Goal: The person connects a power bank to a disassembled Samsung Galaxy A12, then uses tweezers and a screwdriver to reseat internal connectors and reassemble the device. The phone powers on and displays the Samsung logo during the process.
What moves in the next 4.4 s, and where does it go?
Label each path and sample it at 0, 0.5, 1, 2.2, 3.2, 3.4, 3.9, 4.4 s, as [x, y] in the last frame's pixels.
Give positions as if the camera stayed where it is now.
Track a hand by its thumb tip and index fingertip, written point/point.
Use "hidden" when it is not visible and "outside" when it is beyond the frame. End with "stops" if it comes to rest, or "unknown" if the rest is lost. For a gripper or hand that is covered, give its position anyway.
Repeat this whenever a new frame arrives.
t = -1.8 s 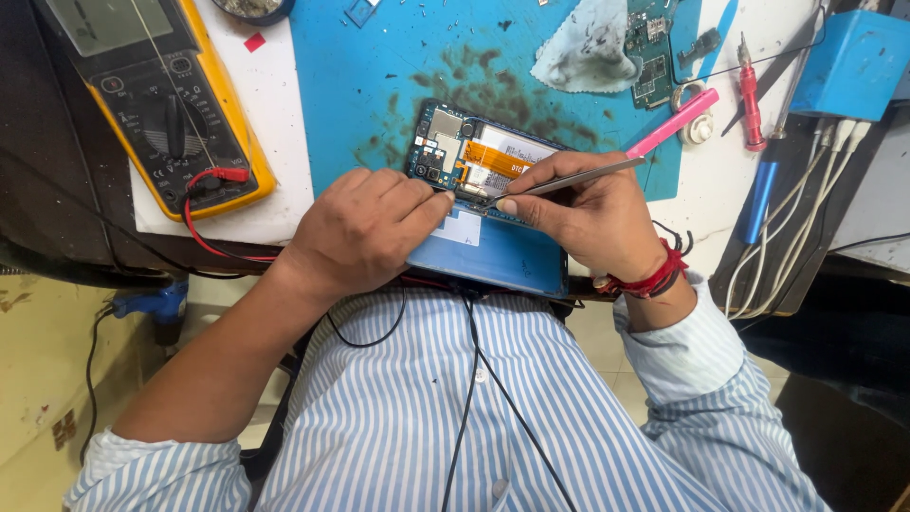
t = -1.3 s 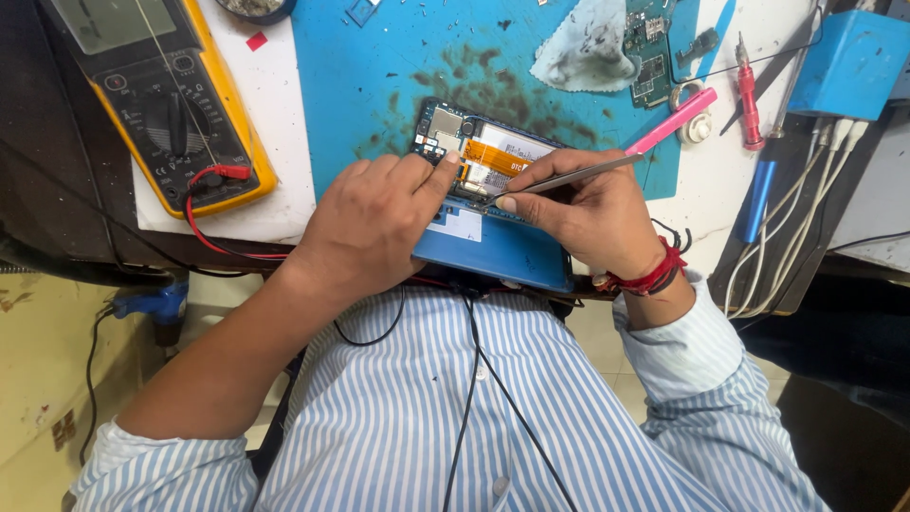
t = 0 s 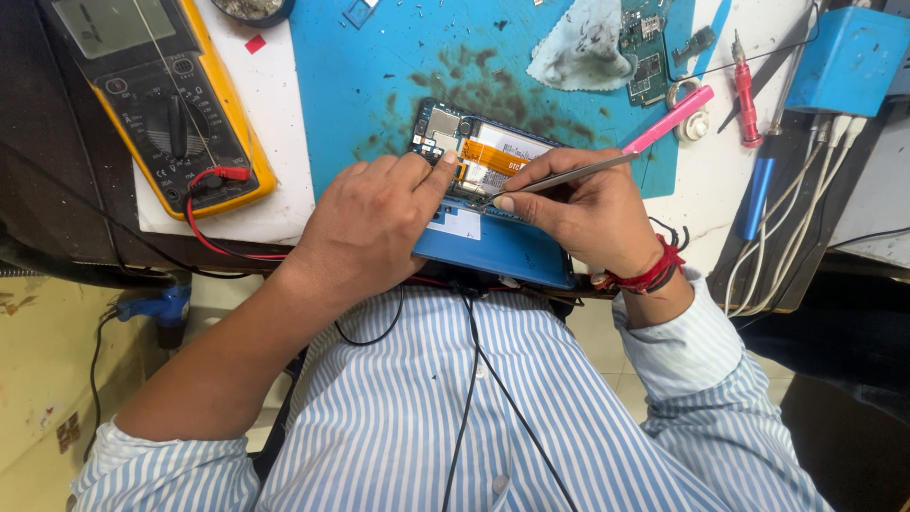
Samsung Galaxy A12 phone: [492, 159] [493, 160] [491, 156] [478, 162] [485, 93] [471, 98] [450, 40] outside
blue phone back cover: [488, 245] [488, 245] [487, 241] outside outside stops
metal tweezers: [564, 178] [620, 156] [471, 155] [619, 41] [601, 93] [580, 84] [623, 64] hidden
left hand: [433, 230]/[444, 155] [425, 228]/[444, 156] [415, 225]/[441, 157] [444, 208]/[425, 75] [360, 50]/[458, 16] [359, 21]/[520, 12] outside outside
right hand: [506, 203]/[510, 188] [563, 164]/[553, 159] [485, 183]/[459, 170] [601, 68]/[619, 55] [533, 126]/[524, 109] [516, 122]/[498, 114] [575, 87]/[558, 72] [542, 13]/[540, 45]

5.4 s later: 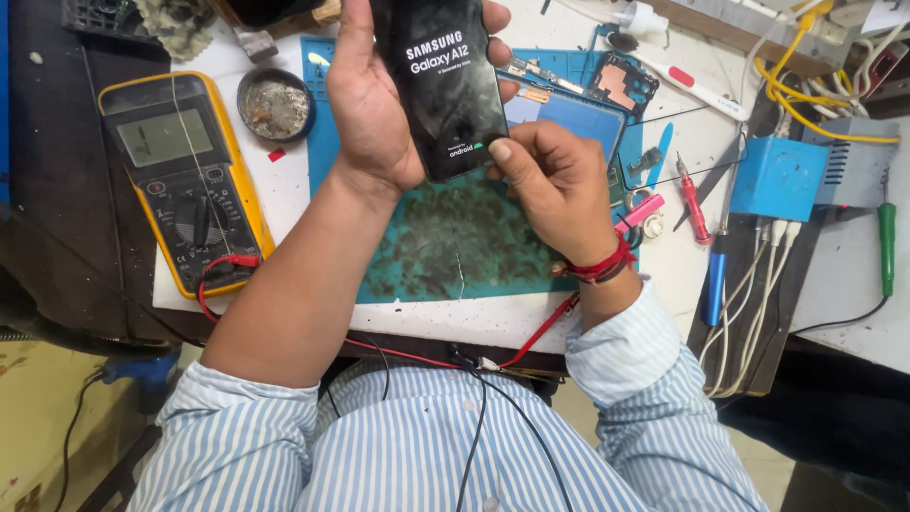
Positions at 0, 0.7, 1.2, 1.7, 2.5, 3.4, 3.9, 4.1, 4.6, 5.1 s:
Samsung Galaxy A12 phone: [439, 60] [454, 88] [458, 92] [524, 151] [482, 104] [534, 157] [536, 175] [537, 174] [524, 158] [520, 161]
left hand: outside/[463, 4] [358, 14]/[476, 35] [368, 16]/[485, 51] [484, 79]/[564, 105] [428, 47]/[500, 67] [493, 103]/[563, 128] [511, 123]/[567, 142] [513, 119]/[577, 151] [484, 91]/[563, 122] [488, 94]/[564, 129]
right hand: [500, 144]/[496, 151] [424, 216]/[501, 148] [522, 136]/[512, 155] [521, 134]/[641, 68] [436, 224]/[554, 91] [471, 213]/[630, 82] [542, 159]/[688, 86] [617, 121]/[708, 77] [510, 190]/[640, 65] [614, 104]/[670, 68]

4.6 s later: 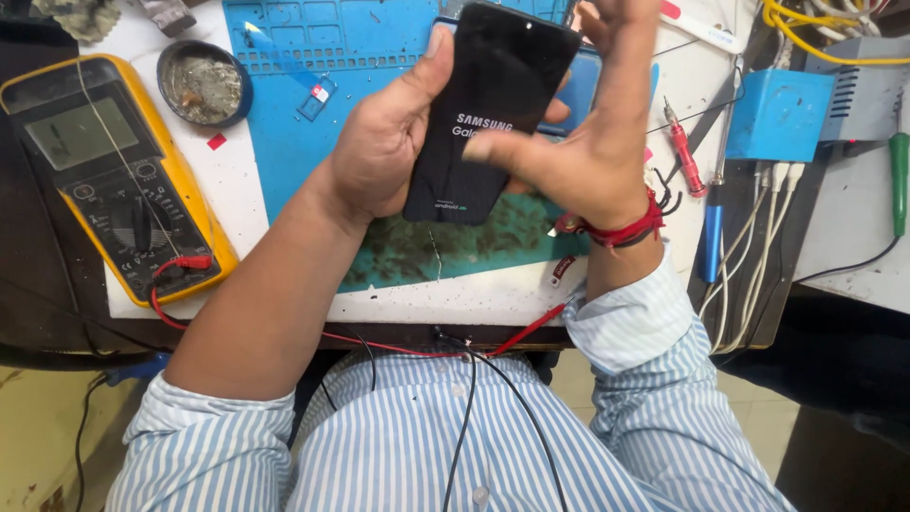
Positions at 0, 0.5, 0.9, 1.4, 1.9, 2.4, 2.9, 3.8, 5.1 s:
Samsung Galaxy A12 phone: [488, 115] [484, 119] [483, 114] [463, 95] [425, 27] [417, 27] [408, 19] [441, 56] [477, 127]
left hand: [428, 35]/[531, 65] [434, 39]/[533, 74] [441, 44]/[527, 73] [396, 9]/[511, 43] outside outside outside outside [445, 52]/[540, 107]
right hand: [475, 156]/outside [593, 36]/outside [466, 126]/[549, 27] [615, 40]/[579, 21] [536, 56]/[529, 28] [521, 57]/[512, 47] [489, 96]/[467, 142] [539, 76]/[529, 84] [573, 49]/outside

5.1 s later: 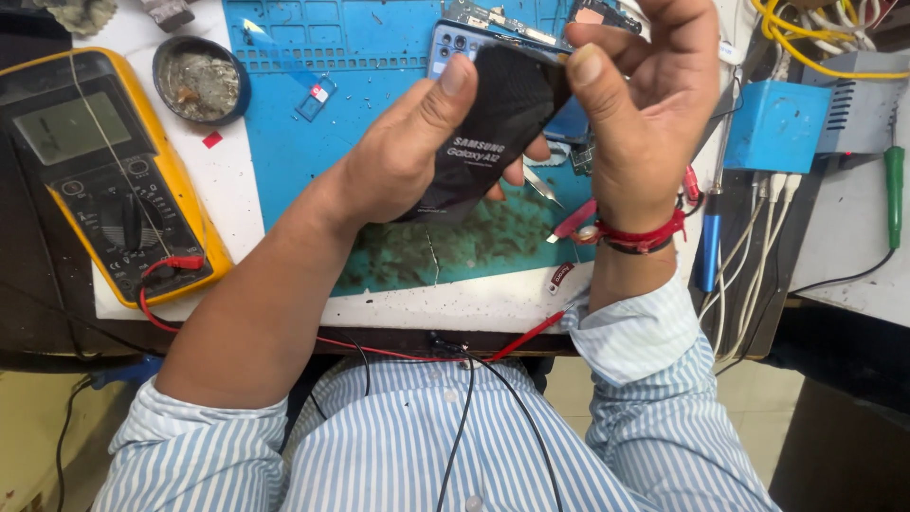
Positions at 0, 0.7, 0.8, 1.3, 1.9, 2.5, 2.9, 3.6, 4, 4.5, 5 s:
Samsung Galaxy A12 phone: [481, 135] [458, 102] [467, 110] [397, 57] [383, 54] [409, 62] [394, 73] [388, 73] [395, 67] [389, 73] [388, 72]
left hand: [450, 58]/[545, 115] [381, 4]/[517, 37] [396, 13]/[508, 41] outside/[429, 17] outside outside/[424, 13] outside/[401, 13] outside/[395, 17] outside/[394, 15] outside/[388, 16] [275, 3]/[393, 23]
right hand: [580, 57]/outside [586, 62]/[607, 25] [565, 69]/[600, 18] [450, 155]/[530, 18] [443, 168]/[509, 18] [416, 190]/[529, 9] [498, 132]/[547, 41] [467, 146]/[526, 33] [451, 153]/[522, 35] [454, 148]/[535, 28] [446, 146]/[530, 24]

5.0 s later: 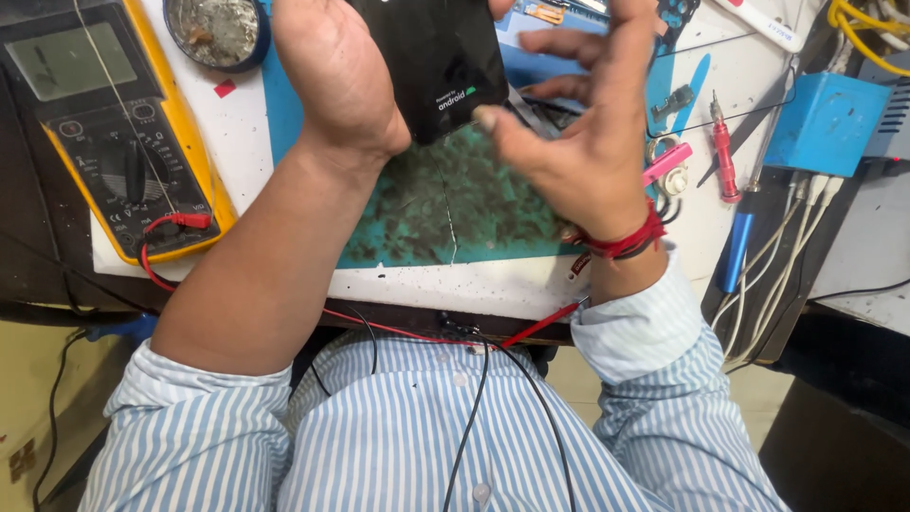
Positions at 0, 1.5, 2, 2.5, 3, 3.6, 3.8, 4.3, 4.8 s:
Samsung Galaxy A12 phone: [431, 31] [480, 28] [490, 19] [515, 10] [500, 8] [504, 11] stops
left hand: outside outside outside outside outside outside outside/[455, 6] stops
right hand: [480, 120]/outside [446, 152]/outside [449, 153]/outside [506, 137]/outside [495, 139]/outside stops

